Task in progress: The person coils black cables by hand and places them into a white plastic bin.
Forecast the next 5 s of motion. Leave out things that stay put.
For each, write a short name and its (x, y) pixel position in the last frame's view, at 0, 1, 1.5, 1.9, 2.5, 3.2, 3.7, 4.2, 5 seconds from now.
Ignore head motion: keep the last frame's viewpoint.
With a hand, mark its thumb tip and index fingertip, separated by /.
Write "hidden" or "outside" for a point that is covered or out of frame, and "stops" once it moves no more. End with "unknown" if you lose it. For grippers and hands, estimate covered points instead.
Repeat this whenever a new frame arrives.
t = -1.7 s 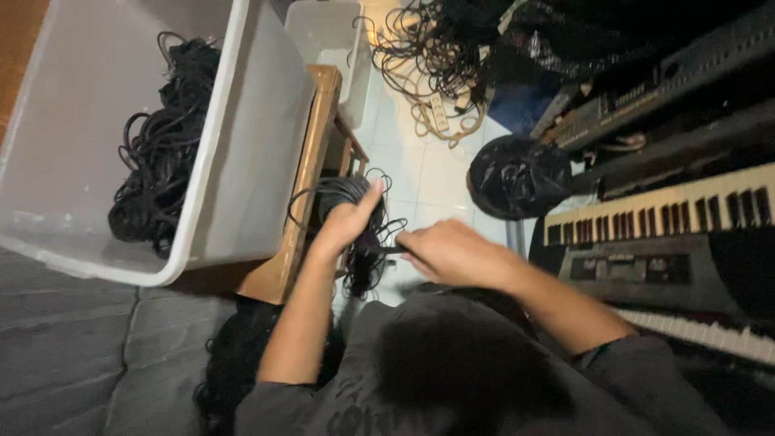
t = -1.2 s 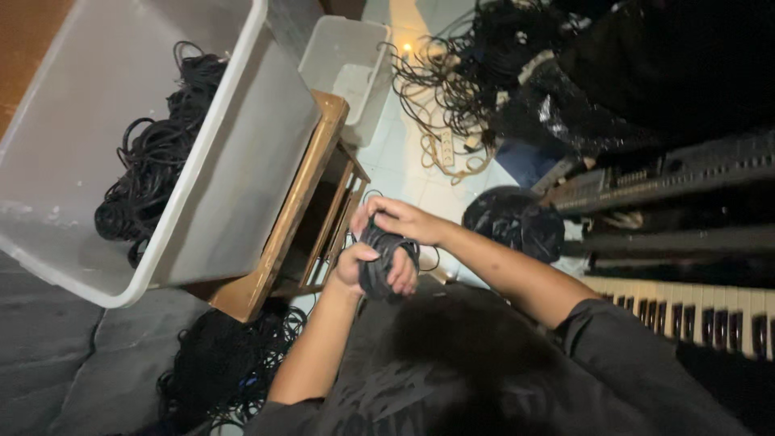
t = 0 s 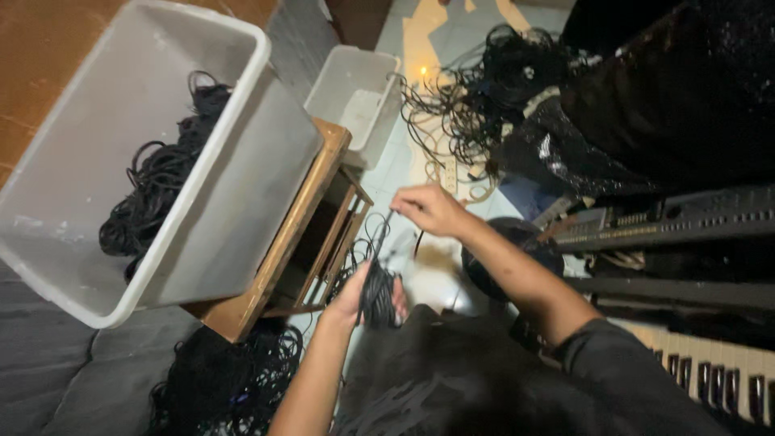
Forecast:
long black cable wound into a thick coil: (378, 294) (359, 264) (381, 272) (375, 272) (366, 307) (281, 285) (242, 267) (293, 227) (246, 212)
left hand: (370, 253)/(393, 302) (379, 243)/(388, 274) (350, 243)/(399, 290) (346, 242)/(392, 291) (332, 251)/(377, 305) (255, 264)/(291, 253) (182, 241)/(223, 263) (239, 182)/(283, 188) (203, 213)/(228, 199)
right hand: (399, 205)/(400, 208) (402, 262)/(405, 247) (381, 215)/(384, 208) (390, 239)/(384, 243) (364, 265)/(366, 267) (330, 202)/(275, 239) (297, 205)/(295, 210) (321, 148)/(324, 154) (314, 192)/(314, 201)

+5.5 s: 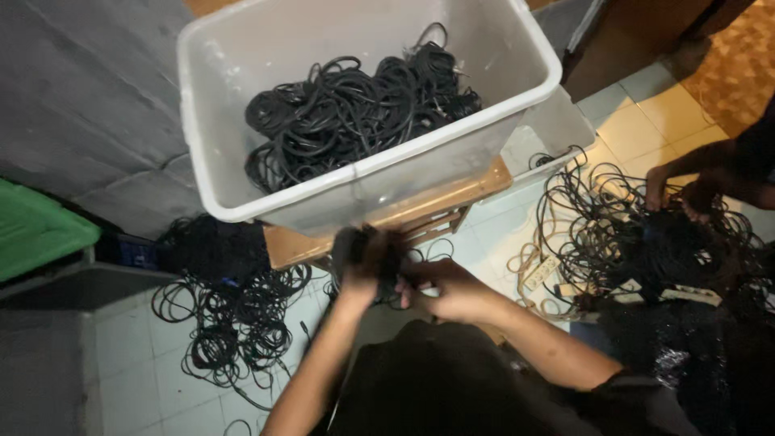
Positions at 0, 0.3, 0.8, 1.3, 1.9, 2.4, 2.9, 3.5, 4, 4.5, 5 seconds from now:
long black cable wound into a thick coil: (367, 260) (346, 278) (357, 275) (407, 250) (389, 142) (378, 98) (380, 98) (357, 100) (318, 86) (296, 63) (294, 80)
left hand: (380, 238)/(392, 240) (370, 270)/(380, 264) (391, 281)/(404, 278) (388, 210)/(441, 237) (432, 177)/(436, 158) (386, 98)/(414, 80) (413, 93)/(403, 52) (390, 109)/(358, 47) (365, 110)/(346, 91) (281, 85)/(251, 80) (290, 79)/(259, 67)
right hand: (410, 295)/(407, 295) (380, 306)/(377, 281) (353, 317)/(339, 269) (439, 211)/(405, 214) (447, 102)/(404, 135) (392, 93)/(395, 88) (378, 57)/(357, 57) (350, 76)/(345, 86) (323, 43)/(317, 52) (306, 38)/(292, 36) (305, 78)/(297, 60)

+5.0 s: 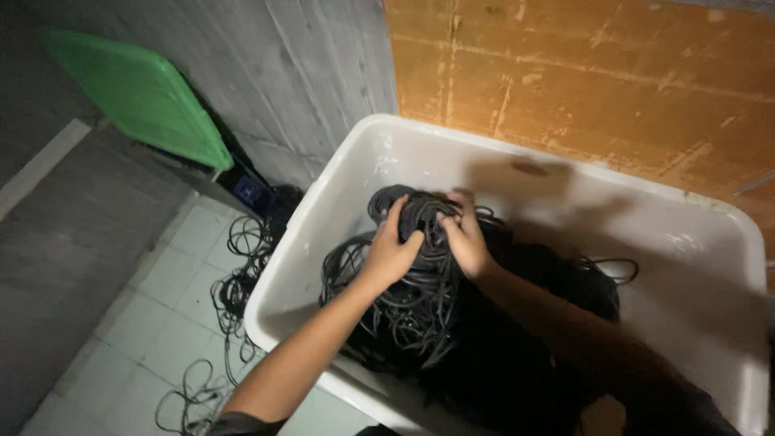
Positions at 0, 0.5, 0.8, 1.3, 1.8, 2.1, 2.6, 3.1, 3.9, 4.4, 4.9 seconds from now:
long black cable wound into a thick coil: (426, 220) (408, 212) (407, 210) (411, 209) (405, 218) (411, 217) (410, 220) (380, 268) hidden hidden hidden
left hand: (418, 230)/(402, 194) (397, 213)/(394, 195) (398, 213)/(396, 201) (406, 213)/(399, 197) (407, 217)/(395, 196) (410, 219)/(400, 202) (410, 219)/(395, 200) (373, 272)/(363, 254) outside outside outside
right hand: (443, 216)/(451, 194) (419, 208)/(421, 196) (415, 220)/(423, 201) (412, 217)/(416, 200) (417, 217)/(416, 197) (420, 215)/(427, 199) (417, 213)/(422, 200) (385, 261)/(384, 231) outside outside (26, 409)/(28, 402)

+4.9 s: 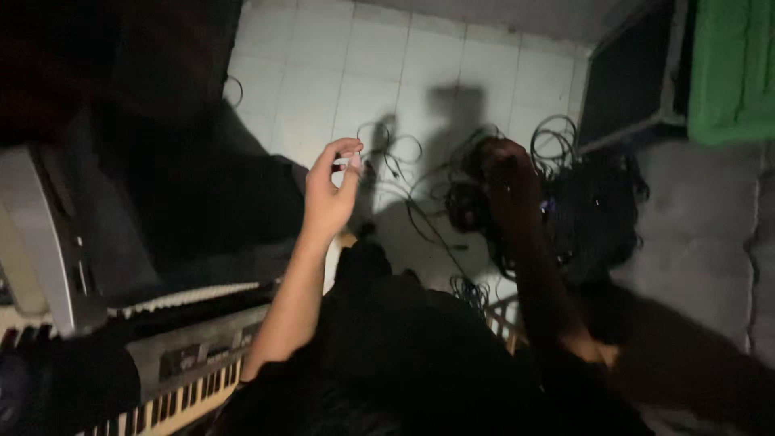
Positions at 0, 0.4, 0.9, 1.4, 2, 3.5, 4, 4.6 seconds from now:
short black power cable: (391, 151) (391, 151) (391, 151) (391, 151) (391, 151) (391, 151) (375, 146) (379, 137)
left hand: (357, 158)/(356, 140) (352, 15)/outside outside outside outside (397, 122)/(395, 127) (382, 130)/(384, 133) (375, 116)/(380, 130)
right hand: (496, 163)/(497, 155) (486, 59)/(492, 39) outside outside outside (348, 111)/(347, 118) (362, 124)/(351, 126) (378, 127)/(378, 125)

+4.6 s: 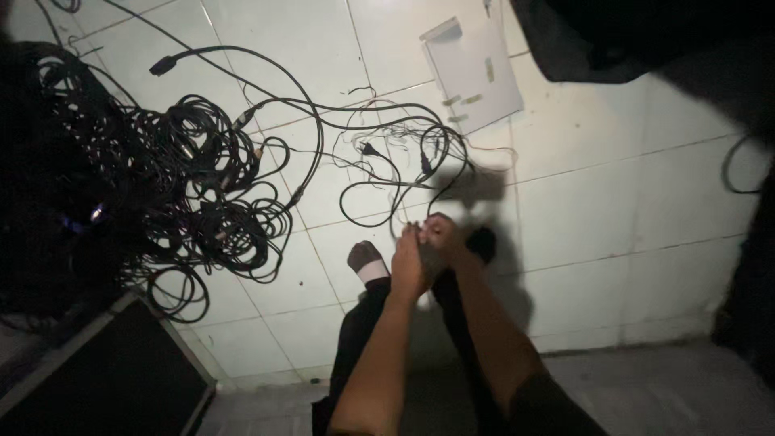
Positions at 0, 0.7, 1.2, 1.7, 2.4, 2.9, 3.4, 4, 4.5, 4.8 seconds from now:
short black power cable: (418, 208) outside outside hidden hidden hidden hidden hidden hidden hidden
left hand: (432, 251)/(415, 229) outside unknown
right hand: (424, 225)/(426, 227) outside unknown

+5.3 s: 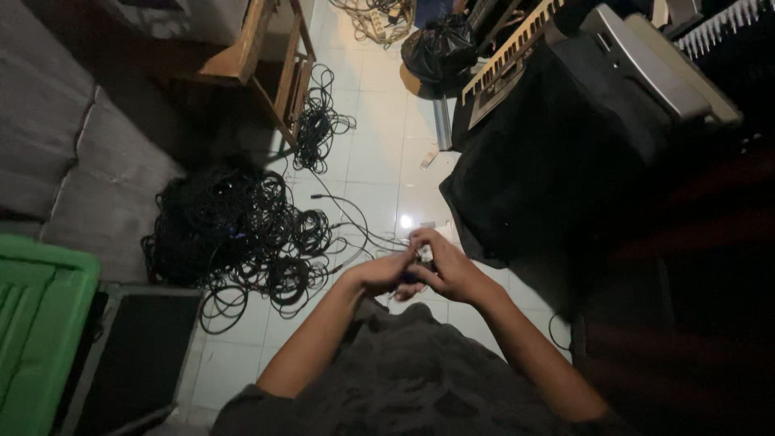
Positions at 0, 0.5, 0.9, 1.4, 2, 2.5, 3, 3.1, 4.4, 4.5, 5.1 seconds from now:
short black power cable: (412, 271) (348, 216) (317, 169) (340, 74) outside outside outside outside outside outside hidden
left hand: (416, 239)/(416, 286) (357, 191)/(355, 223) (328, 138)/(320, 169) (324, 64)/(331, 62) outside outside outside outside outside outside outside
right hand: (411, 272)/(413, 244) (350, 208)/(352, 207) (325, 155)/(324, 156) (344, 65)/(347, 75) outside outside outside outside outside outside outside

